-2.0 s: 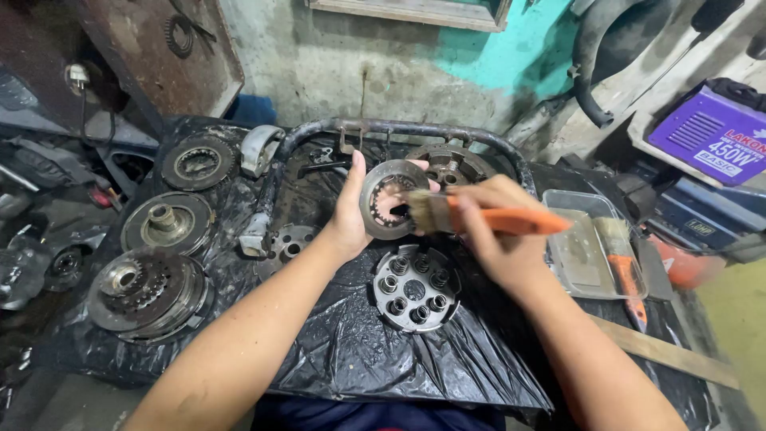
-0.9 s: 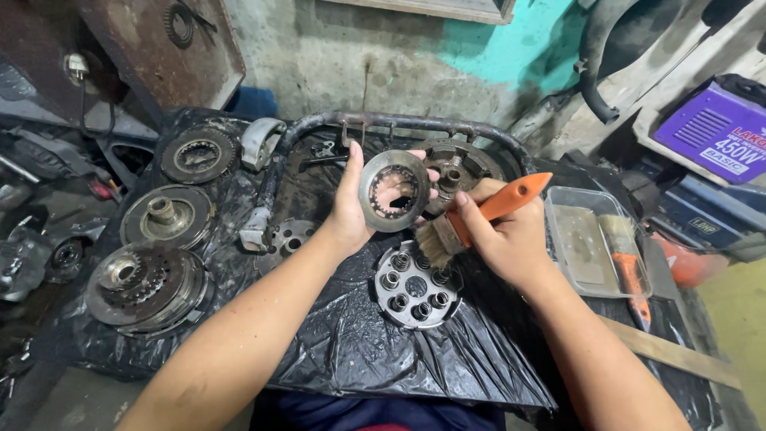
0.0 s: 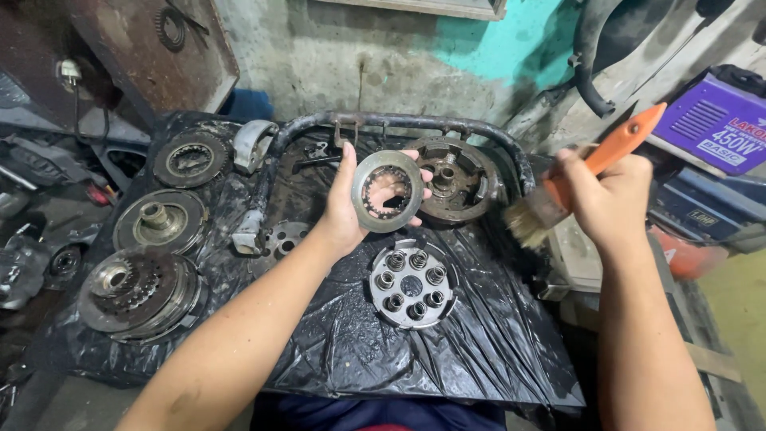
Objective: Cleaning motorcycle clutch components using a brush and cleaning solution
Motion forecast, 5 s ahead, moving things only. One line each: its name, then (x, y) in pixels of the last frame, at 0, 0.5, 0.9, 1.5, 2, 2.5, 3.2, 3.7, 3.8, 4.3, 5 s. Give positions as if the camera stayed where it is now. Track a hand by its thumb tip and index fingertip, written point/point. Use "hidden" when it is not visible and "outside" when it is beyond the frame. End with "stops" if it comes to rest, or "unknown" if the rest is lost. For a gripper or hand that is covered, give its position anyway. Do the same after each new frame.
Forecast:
metal ring with inner teeth: (387, 192) (388, 192) (393, 196) (388, 194) (394, 197) (400, 199) (400, 205) stops
orange-handled paintbrush: (580, 177) (485, 224) (496, 206) (459, 223) (456, 246) (433, 256) (457, 248) (493, 244) (491, 240) (504, 243) (475, 235)
left hand: (347, 145)/(417, 156) (348, 144)/(419, 156) (356, 152)/(425, 164) (354, 149)/(417, 153) (361, 152)/(428, 163) (364, 152)/(434, 167) (375, 152)/(430, 161) (371, 157)/(435, 170) (370, 155)/(435, 170) (364, 152)/(435, 169) (355, 150)/(429, 168)
right hand: (566, 154)/(554, 172) (456, 216)/(457, 226) (470, 200)/(468, 167) (427, 214)/(433, 190) (418, 233)/(414, 220) (398, 239)/(398, 212) (423, 218)/(418, 170) (468, 227)/(447, 174) (461, 213)/(442, 181) (496, 246)/(439, 191) (439, 208)/(436, 200)

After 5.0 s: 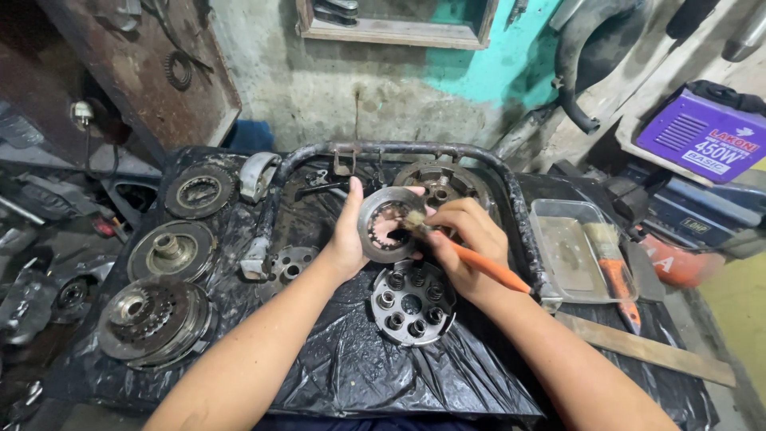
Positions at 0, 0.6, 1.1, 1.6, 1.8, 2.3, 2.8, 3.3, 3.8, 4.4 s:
orange-handled paintbrush: (466, 254) (467, 253) (474, 247) (483, 251) (477, 252) (490, 243) (609, 195) (595, 202) (590, 202) (589, 203)
left hand: (353, 178)/(422, 192) (346, 174)/(416, 183) (339, 169)/(416, 184) (363, 186)/(421, 196) (361, 185)/(423, 198) (357, 180)/(425, 198) (358, 184)/(427, 204) (363, 185)/(429, 206) stops
right hand: (431, 230)/(428, 222) (424, 237)/(444, 230) (429, 228)/(450, 234) (444, 217)/(446, 214) (433, 223)/(438, 223) (444, 229)/(456, 237) (561, 196)/(571, 212) (553, 210)/(571, 226) (552, 212)/(575, 229) (550, 214)/(570, 233)

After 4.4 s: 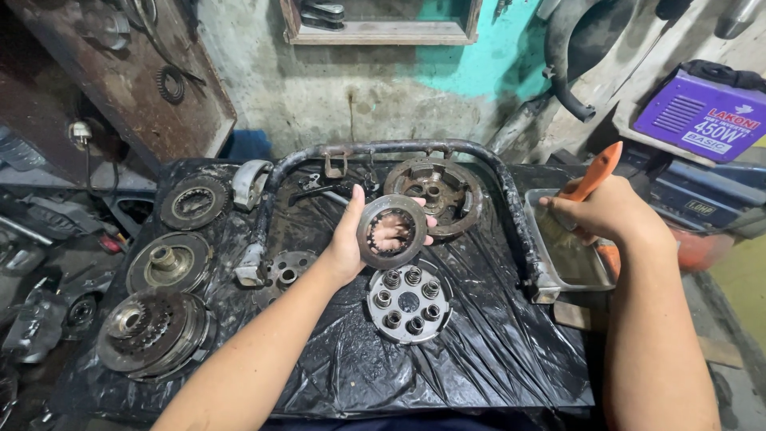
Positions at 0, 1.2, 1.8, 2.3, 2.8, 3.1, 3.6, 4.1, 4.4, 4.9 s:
metal ring with inner teeth: (390, 232) (393, 232) (393, 232) (395, 232) (394, 232) (395, 232) (393, 233) (391, 230) (375, 214) (381, 219)
orange-handled paintbrush: (582, 189) (574, 187) (547, 145) (548, 134) (533, 158) (515, 190) (444, 243) (437, 252) (454, 231) (455, 222)
left hand: (357, 186)/(423, 204) (360, 187)/(427, 203) (363, 186)/(429, 203) (366, 188)/(430, 203) (365, 189)/(429, 203) (363, 188)/(413, 200) (364, 196)/(416, 202) (349, 190)/(417, 201) (315, 179)/(402, 172) (332, 181)/(404, 178)
right hand: (544, 203)/(566, 220) (579, 154)/(525, 164) (532, 146)/(528, 134) (521, 149)/(508, 165) (526, 158)/(490, 159) (468, 197)/(469, 167) (403, 240)/(400, 218) (411, 243)/(393, 230) (418, 221)/(414, 201) (434, 212)/(427, 194)

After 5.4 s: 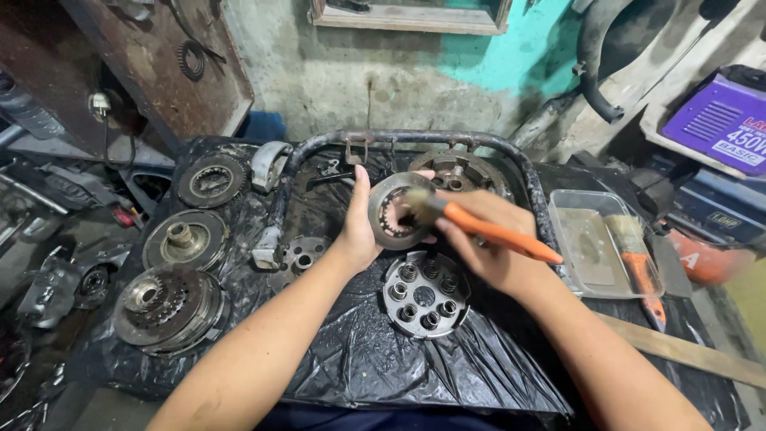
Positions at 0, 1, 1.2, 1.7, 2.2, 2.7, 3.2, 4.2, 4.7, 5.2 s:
orange-handled paintbrush: (481, 227) (467, 246) (463, 251) (456, 259) (484, 228) (484, 229) (456, 262) (499, 221) (499, 228) (474, 239)
left hand: (357, 168)/(433, 176) (358, 170)/(428, 169) (357, 166)/(429, 171) (359, 164)/(431, 174) (368, 168)/(429, 177) (378, 173)/(437, 181) (374, 168)/(438, 179) (352, 165)/(436, 177) stops
right hand: (440, 221)/(437, 204) (429, 243)/(424, 220) (422, 252)/(414, 236) (416, 266)/(409, 255) (461, 215)/(462, 188) (454, 218)/(456, 193) (416, 256)/(405, 238) (470, 211)/(475, 179) (471, 215)/(476, 184) (444, 234)/(439, 218)

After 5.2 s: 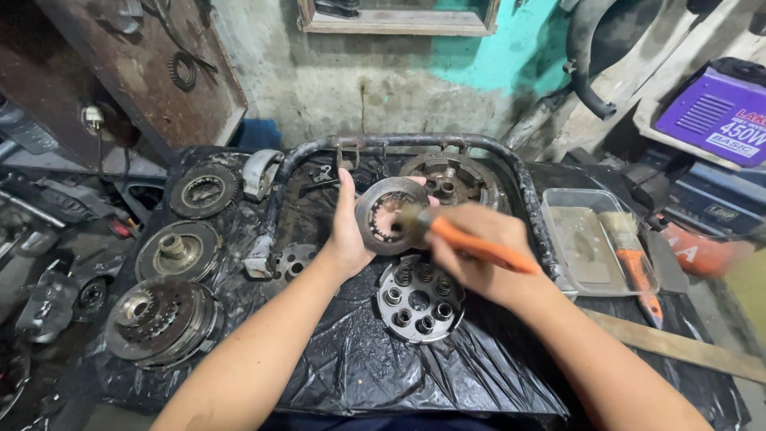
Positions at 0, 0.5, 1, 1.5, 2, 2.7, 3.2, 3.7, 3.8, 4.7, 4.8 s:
orange-handled paintbrush: (464, 241) (457, 264) (448, 249) (467, 259) (442, 254) (444, 263) (435, 271) (459, 243) (431, 275) (428, 260) (443, 231)
left hand: (344, 171)/(424, 179) (339, 172)/(424, 181) (347, 172)/(422, 180) (352, 173)/(426, 186) (353, 176)/(428, 192) (354, 176)/(430, 185) (344, 174)/(423, 205) (353, 177)/(425, 192) (344, 174)/(424, 192) (323, 165)/(408, 173) (329, 167)/(412, 169)
right hand: (434, 237)/(429, 221) (416, 267)/(406, 253) (427, 240)/(435, 211) (437, 246)/(432, 212) (412, 257)/(404, 232) (411, 264)/(401, 252) (411, 276)/(391, 248) (441, 238)/(429, 212) (409, 272)/(390, 246) (400, 268)/(386, 257) (425, 234)/(417, 220)

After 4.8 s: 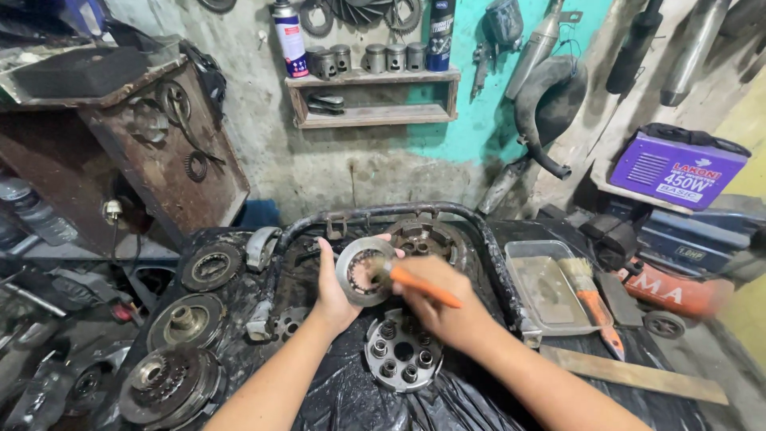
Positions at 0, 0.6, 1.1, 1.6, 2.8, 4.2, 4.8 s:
orange-handled paintbrush: (412, 281) (406, 294) (398, 313) (446, 260) (430, 266) (425, 273) (406, 296)
right hand: (397, 285)/(390, 274) (389, 307)/(378, 292) (375, 321)/(367, 314) (424, 260)/(423, 252) (409, 268)/(406, 257) (417, 283)/(407, 254) (384, 301)/(377, 290)

